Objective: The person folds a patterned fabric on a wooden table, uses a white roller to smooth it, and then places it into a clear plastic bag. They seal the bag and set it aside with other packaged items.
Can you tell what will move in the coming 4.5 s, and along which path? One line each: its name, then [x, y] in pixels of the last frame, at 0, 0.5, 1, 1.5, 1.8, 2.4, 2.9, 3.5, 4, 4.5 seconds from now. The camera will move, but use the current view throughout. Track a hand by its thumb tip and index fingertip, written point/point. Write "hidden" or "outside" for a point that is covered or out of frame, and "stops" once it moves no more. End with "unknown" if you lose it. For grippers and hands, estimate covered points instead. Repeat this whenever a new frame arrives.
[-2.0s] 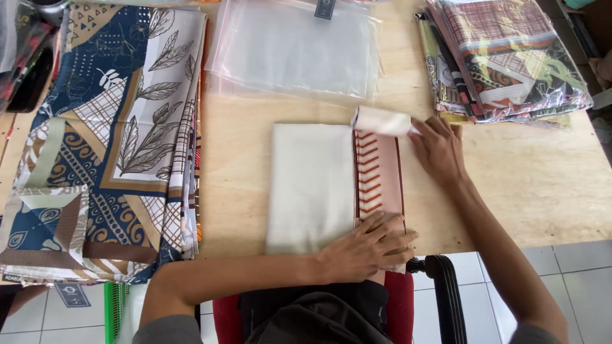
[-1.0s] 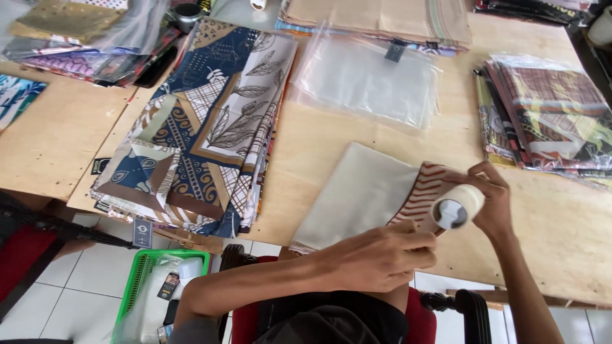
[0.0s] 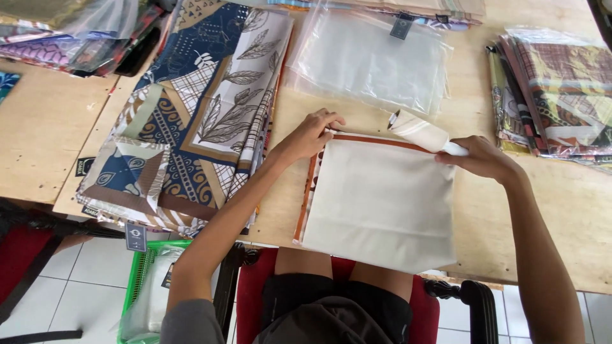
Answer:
white lint roller: [424, 134] [434, 118] [375, 151] [455, 152] [398, 163] [389, 164] [342, 133] [357, 239] [481, 242] [429, 171]
left hand: [327, 131]/[344, 127] [334, 134]/[349, 117] [360, 153]/[354, 129] [359, 156]/[355, 130] [363, 158]/[364, 133] [374, 249]/[397, 225] [371, 251]/[389, 225] [355, 204]/[339, 166] [388, 232]/[385, 198] [432, 303]/[469, 278]
right hand: [437, 158]/[448, 165] [444, 147]/[453, 146] [380, 190]/[373, 191] [450, 188]/[438, 186] [399, 200]/[387, 197] [413, 194]/[420, 178] [369, 144]/[365, 132] [368, 276]/[358, 286] [483, 288]/[491, 284] [460, 190]/[456, 174]

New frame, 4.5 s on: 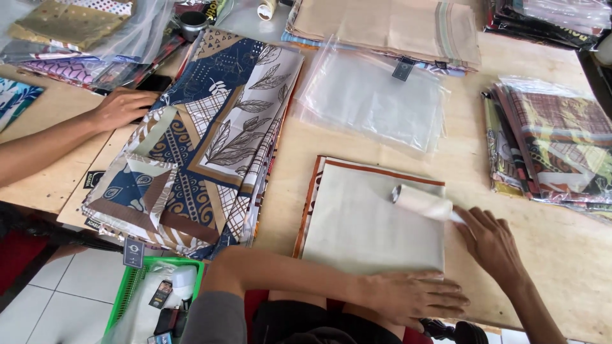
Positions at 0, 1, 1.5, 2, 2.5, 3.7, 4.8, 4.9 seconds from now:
white lint roller: [427, 204] [432, 173] [438, 171] [452, 166] [464, 160] [459, 172] [380, 268] [365, 273]
left hand: [428, 339]/[465, 316] [430, 299]/[444, 292] [442, 329]/[462, 305] [447, 287]/[452, 293] [413, 291]/[445, 291] [435, 282]/[458, 255] [358, 184]/[367, 181] [359, 227]/[364, 209]
right hand: [457, 225]/[454, 209] [457, 191]/[458, 178] [460, 189]/[464, 177] [471, 186]/[477, 177] [486, 183]/[487, 175] [481, 194]/[483, 184] [374, 319]/[377, 306] [356, 316]/[351, 306]

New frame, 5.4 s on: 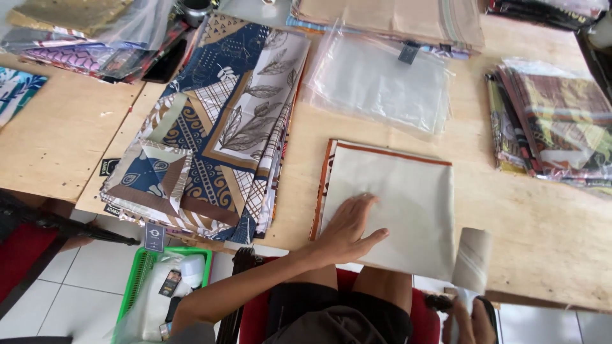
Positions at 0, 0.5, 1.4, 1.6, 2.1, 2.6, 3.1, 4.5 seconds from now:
white lint roller: [471, 267] [382, 168] [407, 176] [454, 178] [433, 193] [436, 143] [441, 182] [363, 238]
left hand: [384, 233]/[378, 203] [367, 165]/[365, 141] [376, 173]/[376, 146] [375, 174]/[376, 147] [435, 286]/[467, 257] [442, 288]/[466, 270] [426, 290]/[457, 266] [374, 220]/[364, 187]
right hand: [456, 307]/[444, 295] [381, 206]/[379, 205] [409, 211]/[401, 208] [453, 213]/[443, 211] [461, 218]/[466, 201] [459, 158]/[458, 149] [470, 195]/[467, 183] [368, 283]/[356, 289]

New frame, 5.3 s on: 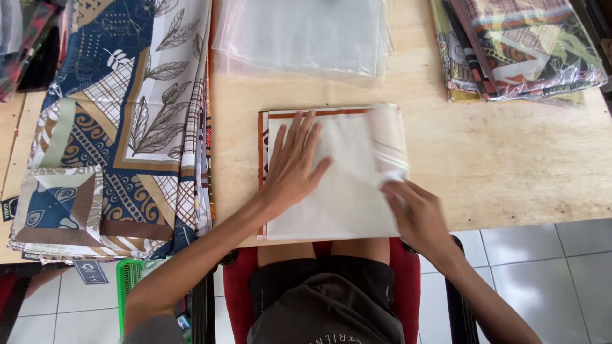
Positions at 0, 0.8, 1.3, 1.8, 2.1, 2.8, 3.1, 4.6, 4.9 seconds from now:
cream folded fabric with rust patterned border: [332, 174] [332, 174] [336, 170] [340, 137] [395, 72] [332, 186] stops
white lint roller: [388, 147] [435, 78] [389, 56] [450, 12] outside [418, 204] [354, 239] [333, 188] [402, 155]
left hand: [331, 157]/[321, 123] [305, 132]/[294, 109] [287, 125]/[285, 117] [289, 98]/[292, 86] [287, 78]/[282, 63] [297, 258]/[304, 229] [324, 253]/[320, 204] [304, 147]/[290, 114] [302, 147]/[291, 114]
right hand: [387, 194]/[376, 190] [437, 123]/[422, 116] [382, 122]/[383, 109] [430, 86]/[430, 76] [500, 74]/[520, 67] [408, 250]/[404, 235] [365, 297]/[343, 297] [355, 229]/[341, 228] [408, 197]/[396, 193]

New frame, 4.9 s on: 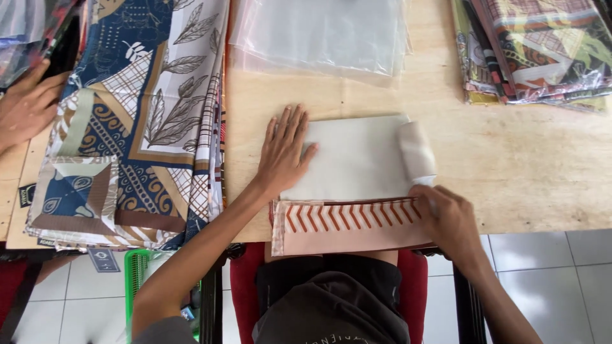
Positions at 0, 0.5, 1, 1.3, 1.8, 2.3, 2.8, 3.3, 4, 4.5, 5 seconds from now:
white lint roller: [418, 157] [374, 231] [379, 240] [449, 223] [387, 132] [332, 146] [415, 117] [420, 161] [405, 164] [395, 138] [412, 113]
left hand: [317, 144]/[307, 111] [314, 207]/[309, 200] [311, 209]/[305, 207] [309, 209]/[305, 199] [365, 253]/[387, 221] [310, 152]/[300, 119] [314, 156]/[305, 123] [341, 209]/[340, 165] [313, 239]/[347, 218] [319, 250]/[337, 221] [298, 236]/[323, 227]
right hand: [422, 199]/[410, 195] [382, 276]/[372, 275] [388, 286]/[376, 287] [449, 269]/[433, 266] [419, 144]/[417, 134] [360, 183]/[345, 182] [423, 156]/[407, 154] [429, 205]/[416, 205] [436, 201]/[442, 193] [426, 156]/[428, 144] [415, 147]/[435, 139]

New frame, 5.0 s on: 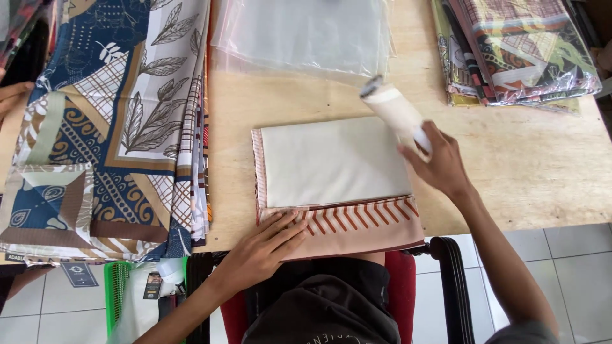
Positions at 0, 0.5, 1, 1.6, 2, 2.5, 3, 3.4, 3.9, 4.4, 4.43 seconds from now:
cream folded fabric with rust patterned border: [336, 189] [335, 184] [370, 191] [322, 179] stops
white lint roller: [396, 114] [380, 239] [522, 193] [370, 88] [341, 130] [354, 177] [374, 144] [382, 118] [376, 121] [272, 154] [270, 145]
left hand: [284, 241]/[309, 231] [286, 239]/[295, 232] [282, 197]/[279, 197] [279, 137]/[261, 95] [305, 148]/[297, 116] [309, 159]/[307, 129] [361, 249]/[396, 229] [385, 257]/[405, 227] [386, 264]/[410, 224] [319, 241]/[335, 212] [318, 242]/[335, 212]
right hand: [400, 148]/[418, 140] [398, 240]/[400, 225] [506, 185]/[497, 167] [393, 127]/[400, 106] [355, 175]/[345, 174] [396, 218]/[375, 220] [412, 155]/[405, 141] [416, 137]/[412, 124] [415, 134]/[404, 115] [312, 154]/[308, 145] [310, 147]/[305, 137]

